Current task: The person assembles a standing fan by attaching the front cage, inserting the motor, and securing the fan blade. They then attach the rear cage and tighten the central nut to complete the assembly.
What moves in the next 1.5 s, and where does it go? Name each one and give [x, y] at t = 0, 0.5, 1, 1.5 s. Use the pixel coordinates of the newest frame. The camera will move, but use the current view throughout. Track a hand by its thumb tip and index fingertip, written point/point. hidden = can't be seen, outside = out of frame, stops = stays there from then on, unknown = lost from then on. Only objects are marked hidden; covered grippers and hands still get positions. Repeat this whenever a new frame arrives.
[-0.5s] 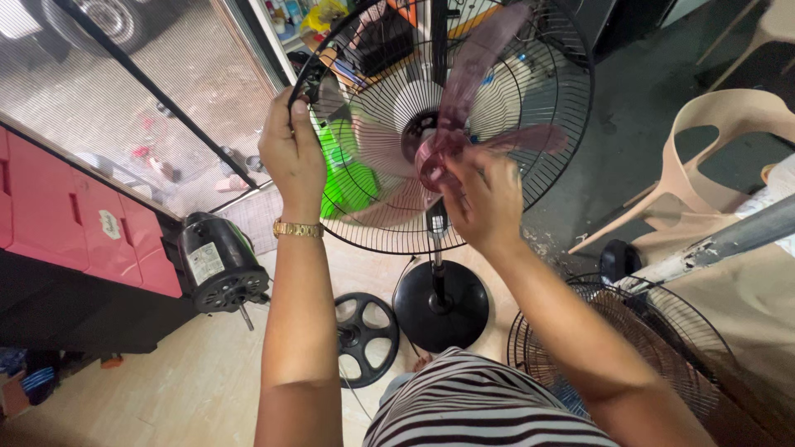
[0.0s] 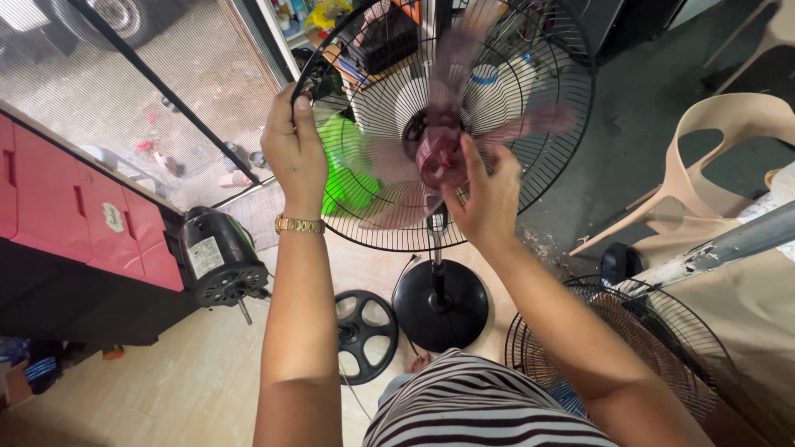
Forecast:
right hand: [447, 187]/[467, 140] [422, 177]/[436, 135] [439, 190]/[476, 143] [435, 221]/[436, 208]

